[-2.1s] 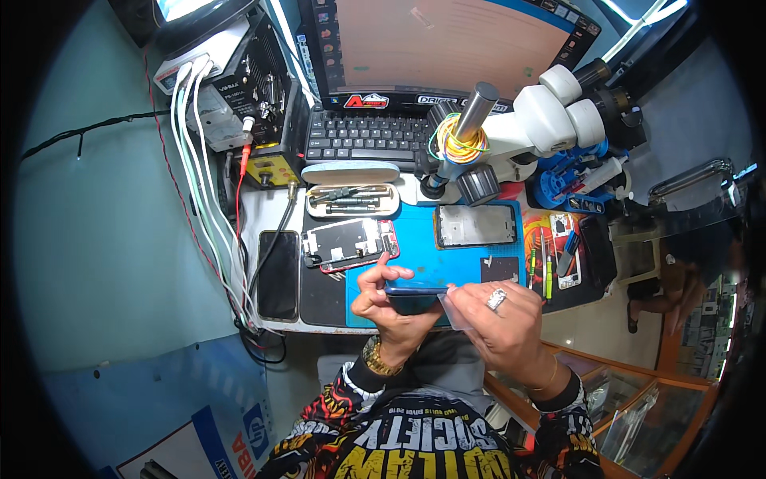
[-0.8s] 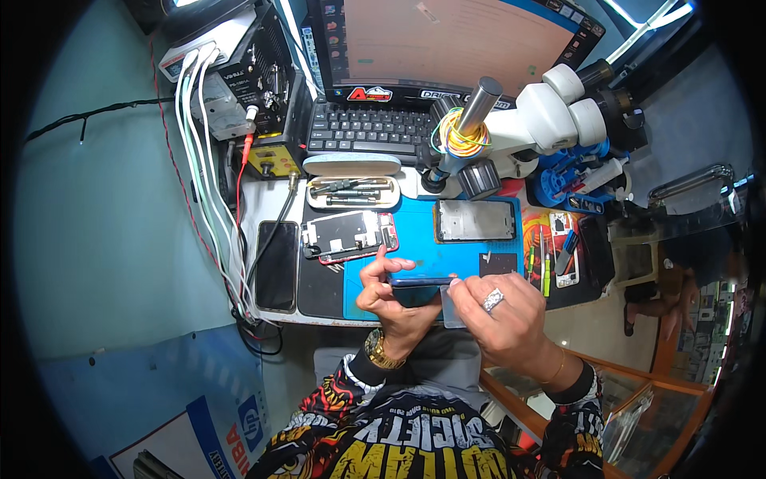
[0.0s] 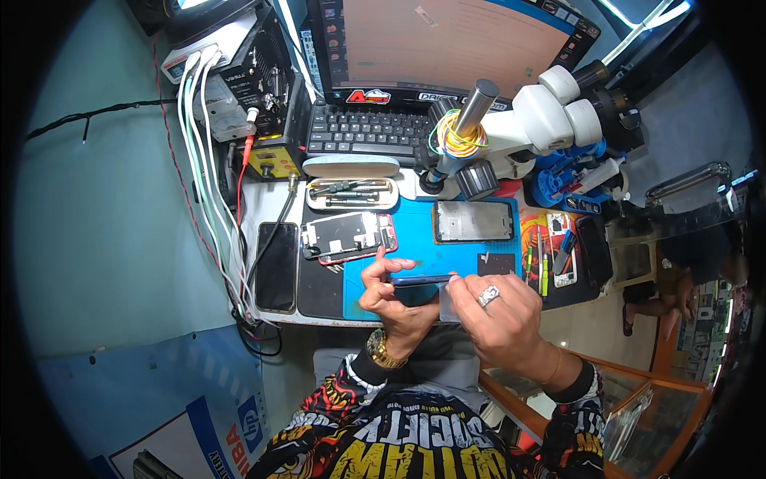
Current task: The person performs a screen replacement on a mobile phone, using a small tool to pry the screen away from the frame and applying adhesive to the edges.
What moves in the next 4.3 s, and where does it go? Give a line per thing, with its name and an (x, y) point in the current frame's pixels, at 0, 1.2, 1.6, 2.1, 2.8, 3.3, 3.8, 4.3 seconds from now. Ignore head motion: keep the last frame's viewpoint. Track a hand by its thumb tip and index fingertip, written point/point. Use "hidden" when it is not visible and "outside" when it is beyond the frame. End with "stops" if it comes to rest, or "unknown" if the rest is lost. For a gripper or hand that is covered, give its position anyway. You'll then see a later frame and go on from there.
dark blue smartphone: (423, 284) (420, 273) (415, 274) (412, 271) (417, 274) (420, 280) (412, 283) (404, 284)
translucent plastic pry card: (450, 304) (476, 284) (466, 283) (444, 277) (443, 283) (444, 296) (434, 302) (429, 301)
left hand: (451, 277)/(392, 286) (433, 283)/(385, 284) (382, 271)/(385, 252) (395, 275)/(400, 266) (398, 273)/(401, 269) (397, 288)/(406, 277) (392, 296)/(405, 283) (378, 297)/(400, 284)
right hand: (463, 307)/(458, 281) (458, 281)/(461, 275) (448, 283)/(453, 276) (430, 279)/(433, 271) (433, 287)/(433, 276) (429, 298)/(431, 281) (417, 299)/(426, 284) (413, 296)/(421, 285)

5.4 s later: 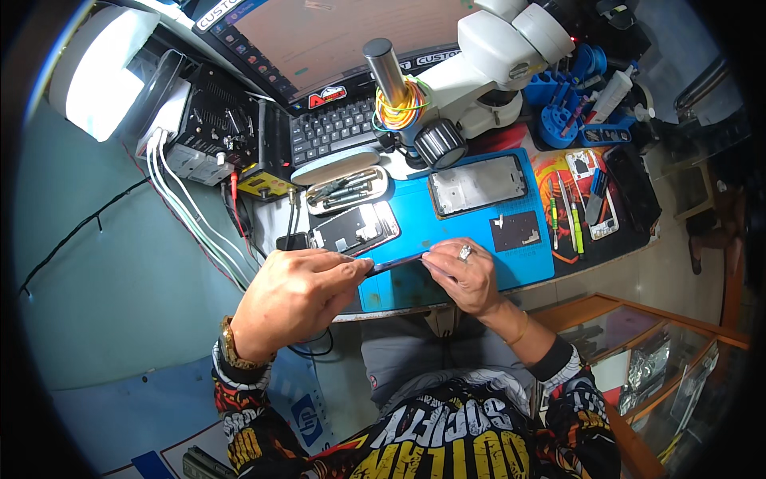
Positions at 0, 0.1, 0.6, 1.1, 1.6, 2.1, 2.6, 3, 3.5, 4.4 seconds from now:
translucent plastic pry card: (439, 269) (440, 268) (441, 270) (436, 286) (462, 282) (466, 279) (464, 275) hidden hidden hidden
left hand: (353, 285)/(368, 269) (352, 283)/(368, 266) (349, 287)/(369, 273) (362, 294)/(379, 277) (390, 283)/(394, 271) (392, 281)/(396, 268) (394, 280)/(397, 269) (394, 276)/(400, 265) (394, 270)/(401, 258) (395, 261)/(401, 251)
right hand: (428, 268)/(428, 258) (428, 266)/(429, 256) (438, 269)/(438, 262) (438, 289)/(436, 279) (453, 281)/(459, 275) (458, 282)/(460, 274) (455, 274)/(466, 272) (453, 266)/(463, 263) (455, 257)/(461, 257) (453, 252)/(457, 251)

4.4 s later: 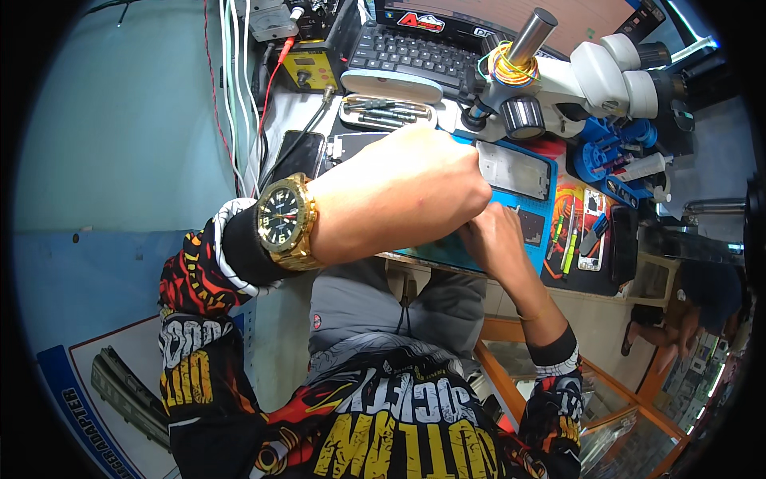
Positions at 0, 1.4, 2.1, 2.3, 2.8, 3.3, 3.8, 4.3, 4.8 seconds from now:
dark blue smartphone: hidden (390, 196) (456, 234) (458, 244) (459, 246) (470, 219) (450, 222) stops
translucent plastic pry card: hidden (463, 171) (498, 187) (502, 210) (510, 212) (521, 180) (476, 166) (469, 172) (474, 198)
left hand: (441, 196)/(449, 190) (338, 167)/(349, 155) (450, 263)/(467, 202) (437, 268)/(471, 218) (434, 267)/(471, 219) (468, 246)/(472, 187) (480, 246)/(440, 192) (479, 244)/(430, 198) (481, 244)/(434, 208)
right hand: (462, 220)/(465, 221) (447, 199)/(443, 188) (493, 222)/(491, 217) (497, 219)/(495, 221) (498, 226)/(498, 224) (501, 199)/(502, 195) (458, 199)/(457, 191) (450, 204)/(447, 199) (451, 220)/(452, 211)

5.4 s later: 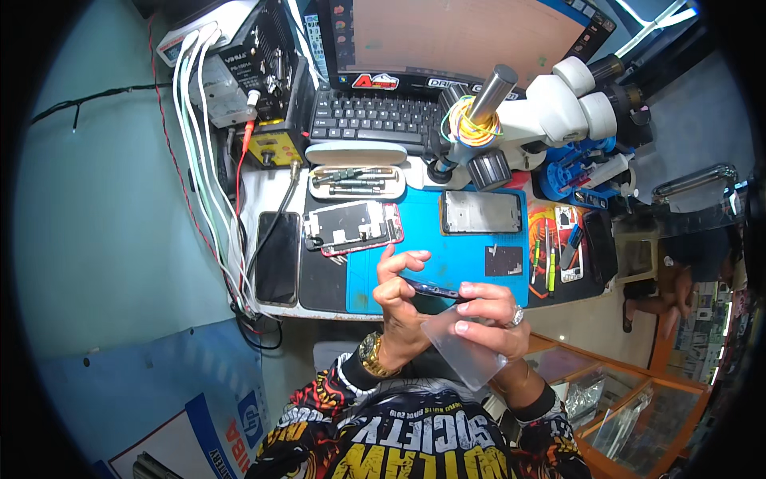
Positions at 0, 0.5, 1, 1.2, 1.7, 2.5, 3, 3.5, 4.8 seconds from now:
dark blue smartphone: (432, 291) (440, 296) (442, 272) (444, 272) (452, 275) (448, 275) (446, 270) (446, 269) (457, 272)
translucent plastic pry card: (464, 346) (467, 368) (474, 328) (474, 322) (513, 268) (517, 281) (495, 313) (497, 309) (512, 277)
left hand: (472, 302)/(413, 291) (473, 306)/(419, 301) (477, 288)/(441, 271) (479, 289)/(446, 272) (487, 294)/(471, 274) (480, 293)/(457, 273) (482, 286)/(468, 267) (484, 287)/(472, 268) (491, 288)/(470, 263)
right hand: (445, 335)/(455, 325) (443, 353)/(459, 351) (457, 312)/(474, 301) (460, 309)/(477, 296) (487, 273)/(495, 268) (479, 276)/(493, 268) (495, 303)/(489, 289) (496, 299)/(490, 283) (501, 278)/(499, 265)

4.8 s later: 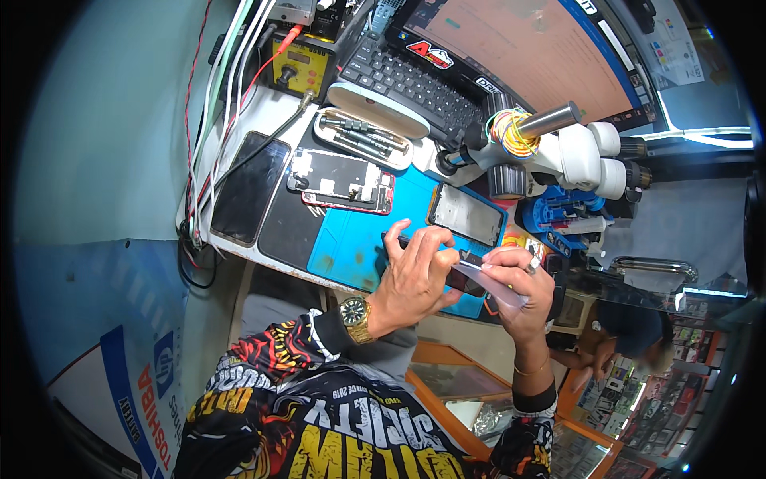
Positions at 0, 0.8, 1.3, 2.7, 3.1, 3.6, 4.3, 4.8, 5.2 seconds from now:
translucent plastic pry card: (491, 285) (478, 317) (492, 311) (489, 303) (498, 290) (489, 298) stops
left hand: (456, 289)/(454, 259) (452, 285)/(454, 261) (456, 289)/(461, 254) (454, 284)/(465, 254) (456, 296)/(465, 258) (456, 268)/(464, 253) stops
right hand: (479, 283)/(484, 270) (478, 295)/(484, 289) (481, 297)/(491, 282) (484, 291)/(489, 273) (484, 285)/(492, 268) (482, 285)/(491, 273) (481, 286)/(490, 273) stops

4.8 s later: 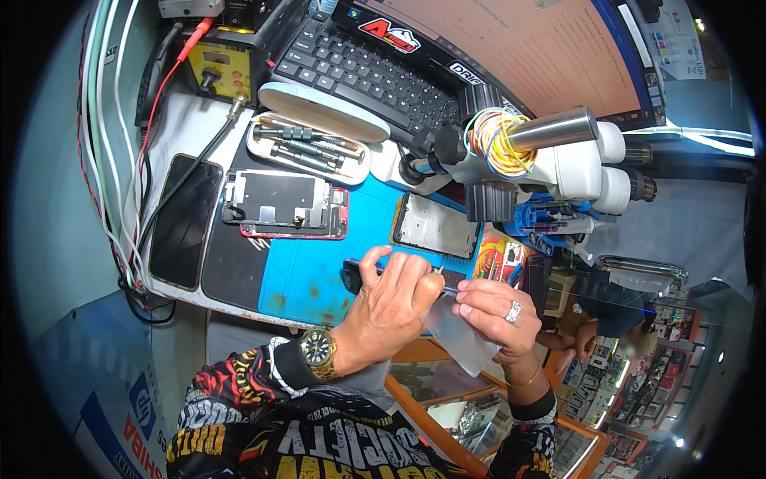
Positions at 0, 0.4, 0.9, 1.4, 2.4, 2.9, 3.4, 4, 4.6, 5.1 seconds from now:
dark blue smartphone: (409, 284) (408, 282) (413, 282) (407, 286) (409, 296) (395, 298) (395, 292) (395, 291) (396, 294) (397, 287)
translucent plastic pry card: (462, 334) (461, 331) (461, 327) (450, 338) (462, 285) (453, 313) (436, 298) (439, 295) (437, 346) (471, 300)
left hand: (421, 295)/(436, 284) (421, 294)/(436, 282) (425, 313)/(431, 283) (418, 304)/(420, 286) (410, 329)/(416, 282) (389, 309)/(406, 290) (387, 318)/(405, 305) (399, 320)/(403, 300) (408, 322)/(407, 302) (390, 313)/(411, 282)
right hand: (456, 320)/(462, 307) (460, 319)/(463, 300) (455, 313)/(463, 300) (455, 324)/(457, 312) (454, 304)/(453, 293) (441, 319)/(446, 310) (432, 304)/(435, 295) (435, 303)/(435, 293) (436, 338)/(443, 328) (458, 301)/(456, 288)

